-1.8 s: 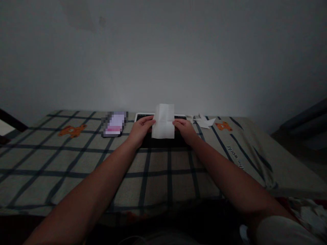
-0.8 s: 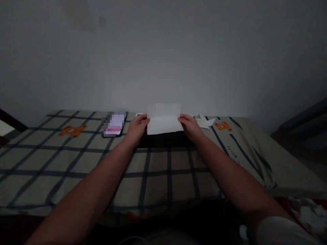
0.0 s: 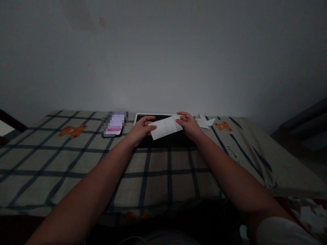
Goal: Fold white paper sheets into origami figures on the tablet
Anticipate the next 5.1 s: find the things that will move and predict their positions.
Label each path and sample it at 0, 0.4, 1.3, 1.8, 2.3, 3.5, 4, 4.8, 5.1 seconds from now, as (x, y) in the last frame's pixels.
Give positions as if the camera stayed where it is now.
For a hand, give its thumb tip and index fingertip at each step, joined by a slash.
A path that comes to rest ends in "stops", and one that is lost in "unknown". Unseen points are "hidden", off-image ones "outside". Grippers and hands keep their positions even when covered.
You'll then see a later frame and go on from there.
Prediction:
white paper sheet: (166, 127) (163, 138) (164, 133) (164, 134) (163, 135) (164, 127) (163, 125) (167, 120) (167, 119)
left hand: (157, 127)/(156, 118) (162, 131)/(163, 133) (159, 125)/(157, 128) (158, 124)/(157, 126) (155, 121)/(155, 123) (159, 124)/(159, 126) (159, 124)/(159, 127) (162, 129)/(161, 131) (162, 129)/(161, 129)
right hand: (177, 121)/(177, 115) (172, 123)/(171, 117) (169, 124)/(170, 130) (169, 125)/(169, 130) (168, 128)/(168, 130) (170, 125)/(170, 126) (170, 125)/(170, 126) (172, 121)/(174, 125) (173, 120)/(175, 124)

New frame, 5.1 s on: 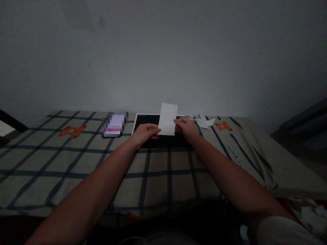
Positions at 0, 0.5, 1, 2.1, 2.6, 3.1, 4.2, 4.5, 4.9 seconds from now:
white paper sheet: (168, 119) (169, 116) (161, 117) (158, 129) (159, 126) (159, 125) (166, 123) (163, 122) (163, 123)
left hand: (162, 130)/(161, 129) (159, 127)/(158, 127) (153, 122)/(154, 122) (157, 124)/(157, 122) (154, 127)/(154, 115) (152, 126)/(150, 113) (155, 123)/(156, 120) (153, 120)/(154, 120) (151, 120)/(150, 122)
right hand: (173, 121)/(175, 124) (173, 120)/(174, 123) (171, 123)/(172, 125) (167, 136)/(164, 135) (170, 132)/(165, 129) (171, 129)/(169, 123) (177, 120)/(176, 121) (175, 124)/(174, 119) (178, 122)/(176, 120)

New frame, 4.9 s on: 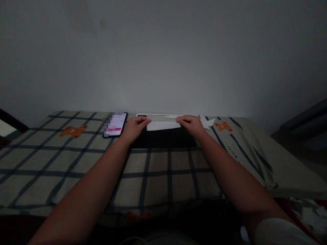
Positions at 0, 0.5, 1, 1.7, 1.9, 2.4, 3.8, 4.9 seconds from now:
white paper sheet: (163, 123) (162, 122) (163, 123) (166, 128) (164, 133) (165, 141) (167, 136) (168, 138)
left hand: (151, 120)/(150, 122) (152, 121)/(149, 124) (153, 121)/(148, 123) (157, 128)/(157, 121) (161, 129)/(162, 124) (166, 135)/(165, 136) (166, 131)/(164, 132) (165, 130)/(162, 131)
right hand: (178, 122)/(176, 121) (176, 122)/(175, 122) (178, 119)/(179, 121) (176, 121)/(178, 116) (173, 122)/(174, 116) (169, 124)/(169, 118) (166, 126)/(167, 129) (166, 126)/(166, 129)

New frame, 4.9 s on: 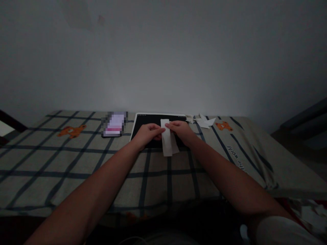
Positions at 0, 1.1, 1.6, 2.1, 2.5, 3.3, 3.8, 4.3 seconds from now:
white paper sheet: (168, 137) (169, 140) (168, 137) (169, 133) (167, 130) (165, 126) (163, 124) (160, 121)

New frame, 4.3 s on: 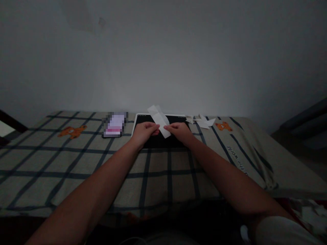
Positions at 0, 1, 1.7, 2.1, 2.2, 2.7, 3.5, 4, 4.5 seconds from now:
white paper sheet: (160, 121) (157, 120) (165, 131) (166, 133) (166, 135) (168, 138) (169, 138) (168, 132) (164, 131)

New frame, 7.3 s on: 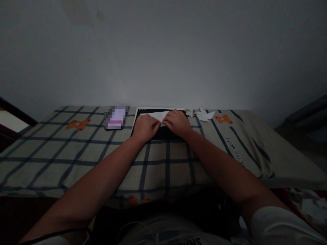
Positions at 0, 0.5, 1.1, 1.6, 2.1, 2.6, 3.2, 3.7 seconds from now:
white paper sheet: (159, 116) (162, 115) (162, 114) (162, 112) (162, 110) (161, 116) (162, 119) (162, 123)
left hand: (160, 123)/(159, 125) (159, 122)/(158, 123) (154, 119)/(153, 119) (151, 117)/(153, 117) (149, 117)/(152, 116) (152, 123)/(151, 122) (152, 119)/(154, 119) (155, 127)/(158, 124)
right hand: (164, 122)/(165, 122) (167, 120)/(168, 120) (170, 118)/(171, 119) (171, 117)/(172, 118) (174, 117)/(173, 117) (173, 121)/(173, 121) (170, 120)/(173, 117) (168, 126)/(167, 125)

